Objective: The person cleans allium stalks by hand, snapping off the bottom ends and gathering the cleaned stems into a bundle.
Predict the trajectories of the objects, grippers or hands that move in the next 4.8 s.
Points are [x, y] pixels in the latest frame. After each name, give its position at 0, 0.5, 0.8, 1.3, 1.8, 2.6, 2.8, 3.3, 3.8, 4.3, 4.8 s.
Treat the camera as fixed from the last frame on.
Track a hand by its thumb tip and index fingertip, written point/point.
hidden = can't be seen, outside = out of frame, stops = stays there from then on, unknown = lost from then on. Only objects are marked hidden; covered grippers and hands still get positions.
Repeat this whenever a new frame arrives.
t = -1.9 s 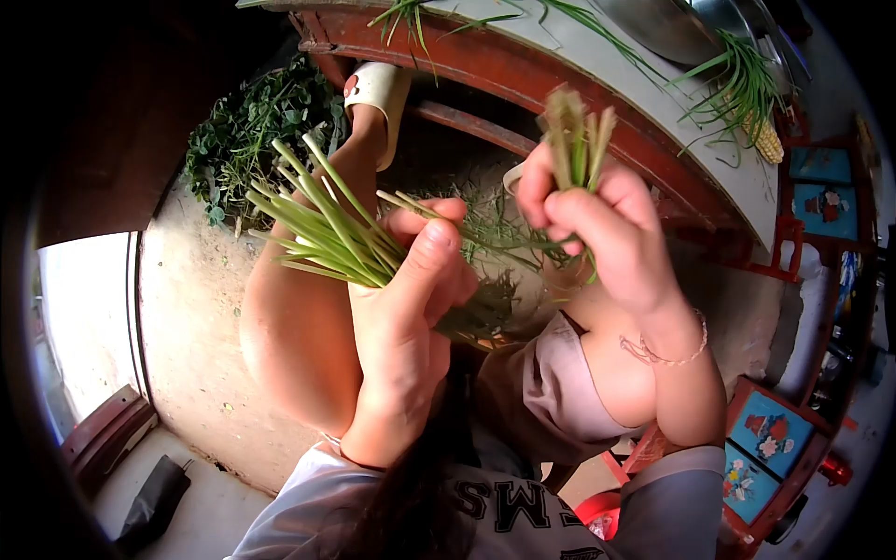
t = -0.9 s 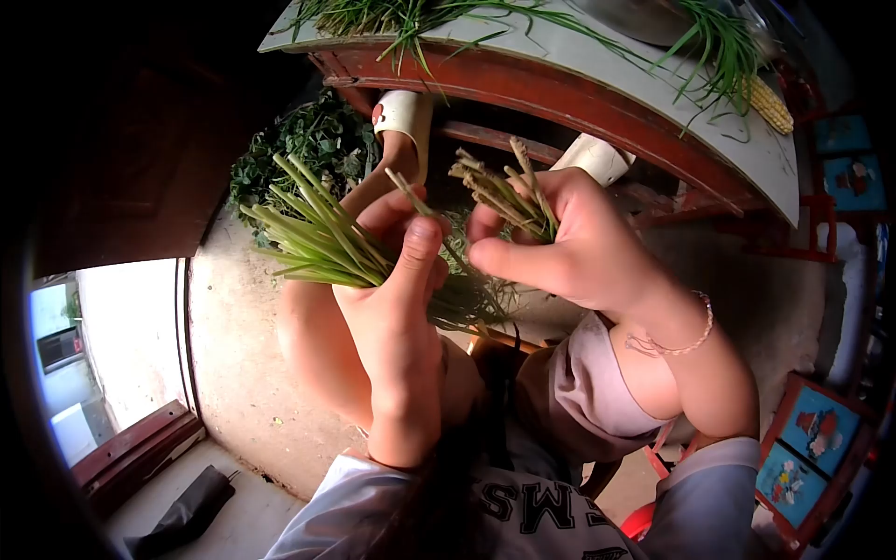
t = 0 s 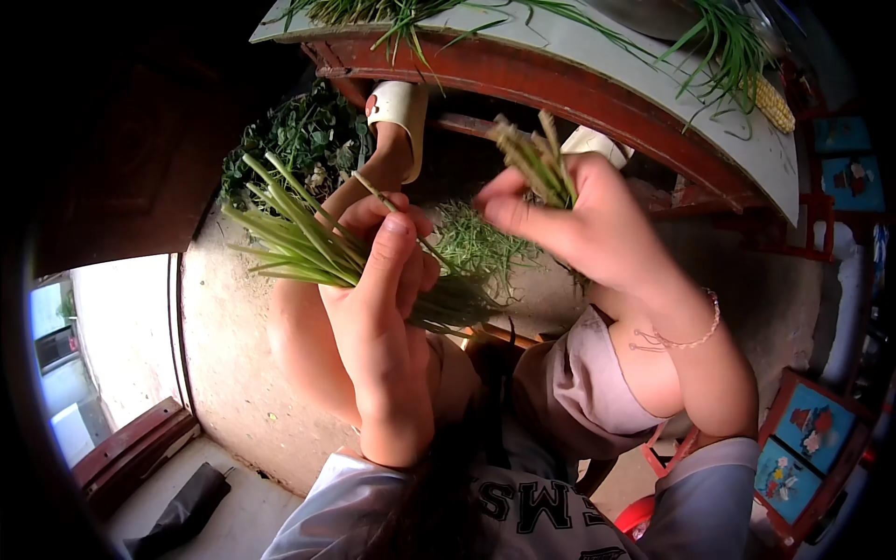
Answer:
bundle of cleaned green stalks: [333, 255] [346, 248] [363, 250] [356, 233] [356, 193] [394, 230] [379, 237] [385, 239] [414, 245] [377, 222] [404, 183]
bunch of untrimmed stalks with brown ends: [550, 179] [550, 209] [537, 214] [552, 223] [601, 212] [576, 221] [554, 230] [568, 217] [561, 218] [577, 220] [603, 199]
single green stalk: [420, 238] [461, 214] [458, 221] [483, 235] [510, 215] [512, 226] [501, 238] [499, 232] [498, 229] [508, 230] [540, 208]
left hand: [399, 218]/[392, 202] [446, 235]/[430, 210] [464, 243]/[451, 233] [427, 205]/[422, 203] [407, 172]/[410, 173] [487, 220]/[478, 205] [483, 233]/[472, 227] [477, 230]/[475, 221] [473, 227]/[471, 222] [435, 197]/[439, 207] [449, 178]/[451, 186]
right hand: [498, 207]/[500, 192] [483, 260]/[492, 253] [485, 258]/[497, 260] [510, 259]/[516, 264] [570, 254]/[574, 263] [541, 266]/[544, 267] [525, 275]/[528, 280] [507, 252]/[524, 277] [513, 244]/[522, 277] [527, 246]/[542, 275] [563, 221]/[585, 255]

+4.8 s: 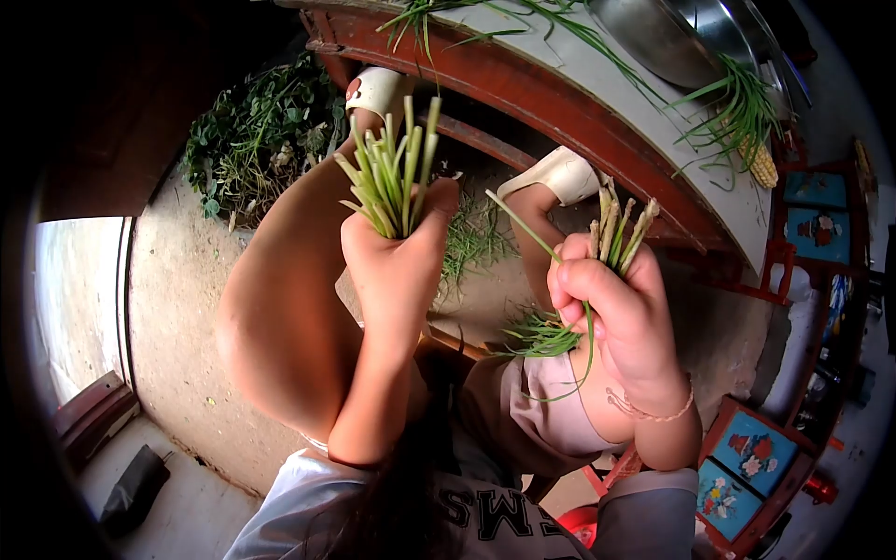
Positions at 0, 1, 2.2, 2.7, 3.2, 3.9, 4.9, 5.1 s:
bundle of cleaned green stalks: [392, 189] [387, 208] [415, 220] [295, 254] [344, 277] [337, 284] [361, 239] [361, 238]
bunch of untrimmed stalks with brown ends: [612, 252] [578, 239] [553, 247] [549, 244] [559, 252] [588, 234] [576, 207] [567, 234]
single green stalk: [546, 249] [527, 238] [478, 219] [399, 239] [379, 256] hidden hidden hidden
left hand: [443, 193]/[442, 201] [461, 207]/[465, 211] [478, 223]/[518, 228] [303, 221]/[364, 192] [256, 232]/[282, 243] [306, 227]/[337, 190] [461, 235]/[454, 230] [465, 247]/[457, 229]
right hand: [569, 268]/[584, 304] [535, 246]/[521, 275] [484, 259]/[469, 237] [488, 260]/[480, 262] [514, 279]/[517, 280] [582, 266]/[549, 211] [569, 219]/[549, 222] [504, 264]/[503, 252]

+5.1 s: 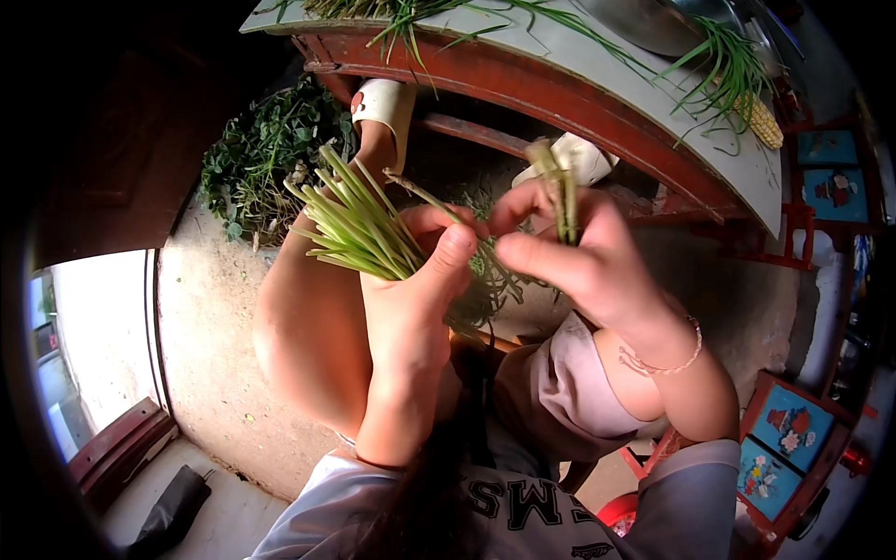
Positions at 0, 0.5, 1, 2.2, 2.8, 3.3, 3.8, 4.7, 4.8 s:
bundle of cleaned green stalks: [371, 235] [387, 237] [374, 241] [347, 236] [355, 243] [356, 245] [352, 249] [375, 243] [395, 242]
bunch of untrimmed stalks with brown ends: [563, 210] [565, 199] [562, 209] [555, 160] [522, 183] [546, 173] [600, 143] [569, 153] [569, 174]
single green stalk: [451, 214] [465, 232] [486, 218] [447, 213] [454, 207] [460, 206] [464, 202] [473, 209] [465, 223]
left hand: [466, 233]/[460, 218] [493, 243]/[461, 216] [483, 242]/[462, 227] [433, 237]/[429, 226] [445, 234]/[445, 234] [443, 231]/[447, 232] [441, 235]/[440, 238] [468, 250]/[452, 239] [482, 247]/[458, 221]
right hand: [506, 245]/[505, 234] [507, 219]/[504, 224] [499, 243]/[496, 228] [497, 182]/[493, 174] [456, 210]/[459, 217] [485, 194]/[473, 197] [529, 147]/[523, 155] [483, 178]/[482, 175] [473, 208]/[480, 197]

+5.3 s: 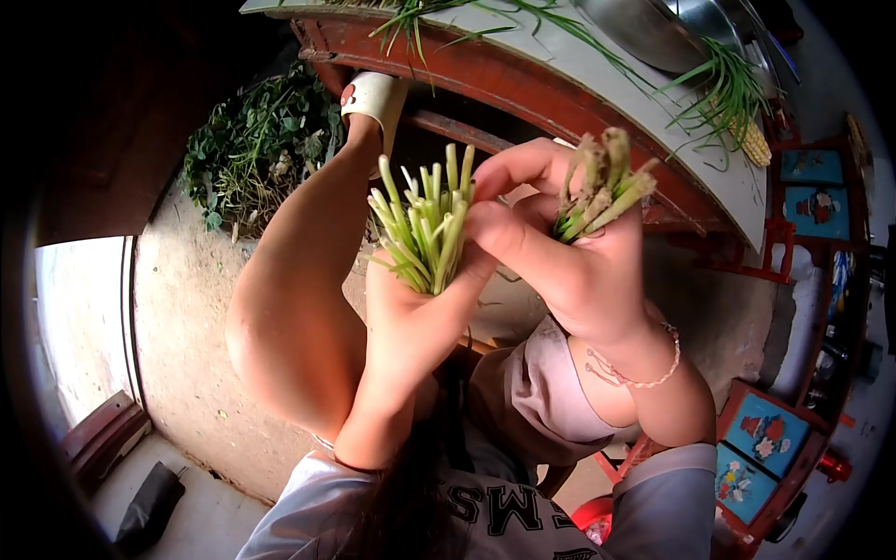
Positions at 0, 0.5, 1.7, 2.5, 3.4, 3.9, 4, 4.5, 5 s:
bundle of cleaned green stalks: [424, 241] [426, 257] [319, 251] [359, 226] [335, 260] [332, 277] [327, 276] [309, 262] [378, 329]
bunch of untrimmed stalks with brown ends: [595, 203] [628, 186] [501, 185] [487, 193] [589, 186] [631, 154] [627, 149] [516, 271] [551, 339]
single green stalk: [469, 210] [497, 217] hidden hidden hidden hidden hidden hidden hidden
single green stalk: hidden hidden hidden [433, 211] [403, 218] [368, 226] [362, 225] [394, 239] [468, 315]
left hand: [495, 241]/[482, 207] [492, 268]/[506, 260] [355, 217]/[386, 246] [450, 222]/[445, 218] [366, 221]/[363, 213] [307, 223]/[323, 210] [304, 224]/[316, 211] [403, 250]/[397, 243] [471, 346]/[456, 326]
right hand: [476, 227]/[486, 191] [517, 188]/[506, 170] [489, 211]/[457, 199] [482, 218]/[461, 229] [609, 135]/[571, 146] [633, 117]/[616, 133] [627, 122]/[610, 136] [450, 295]/[452, 281] [478, 362]/[481, 340]

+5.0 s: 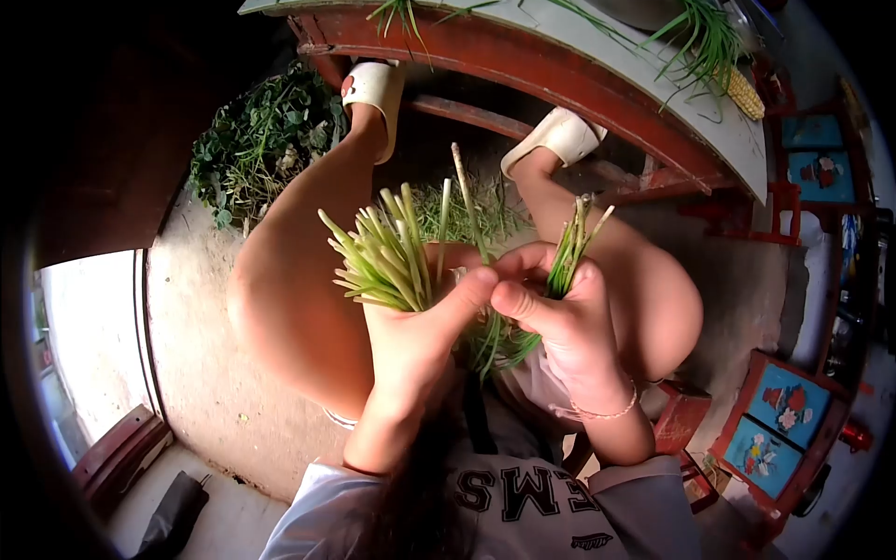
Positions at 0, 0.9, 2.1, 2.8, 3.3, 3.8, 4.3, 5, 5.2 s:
bundle of cleaned green stalks: [392, 266] [399, 265] [386, 235] [510, 344] [398, 213] [328, 173] [333, 176] [364, 195] [365, 205]
bunch of untrimmed stalks with brown ends: [566, 263] [566, 277] [608, 307] [643, 384] [572, 216] [543, 154] [518, 149] [477, 157] [477, 156]
single green stalk: [480, 245] [496, 264] [543, 293] [588, 347] [488, 208] [482, 172] [463, 157] [413, 162] [420, 163]
left hand: [486, 276]/[470, 258] [462, 247]/[454, 233] [451, 227]/[452, 217] [588, 367]/[575, 355] [471, 203]/[469, 199] [361, 160]/[367, 160] [377, 150]/[384, 148] [441, 182]/[440, 157] [448, 182]/[446, 161]
right hand: [494, 291]/[496, 272] [515, 286]/[509, 277] [564, 317]/[548, 311] [598, 381]/[589, 381] [510, 234]/[510, 250] [507, 180]/[507, 195] [480, 162]/[475, 182] [438, 172]/[435, 186] [439, 173]/[436, 187]

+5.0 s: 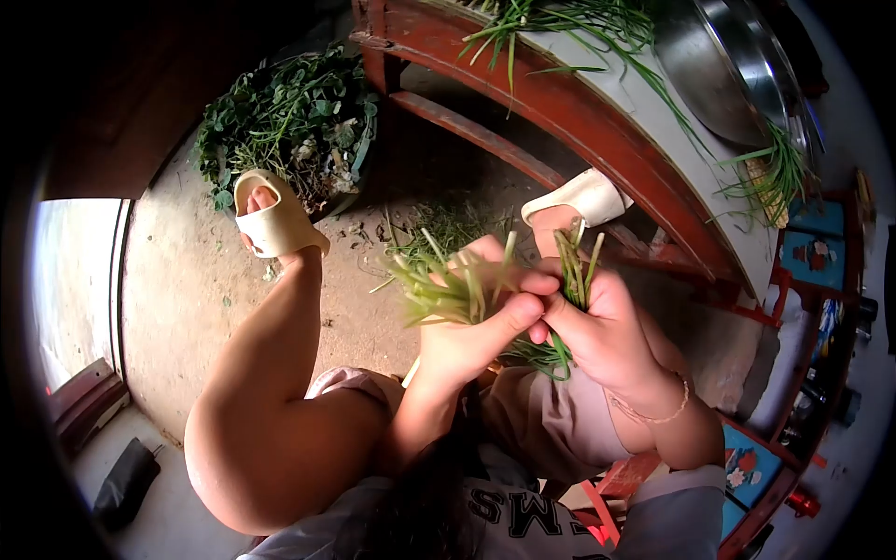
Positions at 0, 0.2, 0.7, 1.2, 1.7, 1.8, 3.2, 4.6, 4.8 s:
bundle of cleaned green stalks: [445, 291] [447, 305] [419, 312] [379, 273] [370, 272] [355, 280] [434, 250] stops
bunch of untrimmed stalks with brown ends: [574, 283] [575, 282] [570, 283] [608, 250] [615, 237] [606, 244] [560, 255] [615, 239] [636, 218]
single green stalk: [507, 266] [515, 271] [473, 287] [455, 252] hidden hidden hidden hidden hidden
left hand: [537, 305]/[540, 274] [544, 305]/[548, 284] [521, 294]/[525, 292] [277, 244]/[293, 243] [284, 242]/[295, 257] [301, 235]/[311, 240] [517, 256]/[504, 248] [511, 270]/[502, 257] [506, 273]/[497, 259]
right hand: [532, 287]/[521, 296] [533, 289]/[524, 300] [528, 294]/[520, 301] [573, 258]/[569, 262] [606, 252]/[575, 229] [600, 258]/[564, 234] [555, 252]/[538, 255] [562, 230]/[564, 231] [596, 198]/[597, 203]

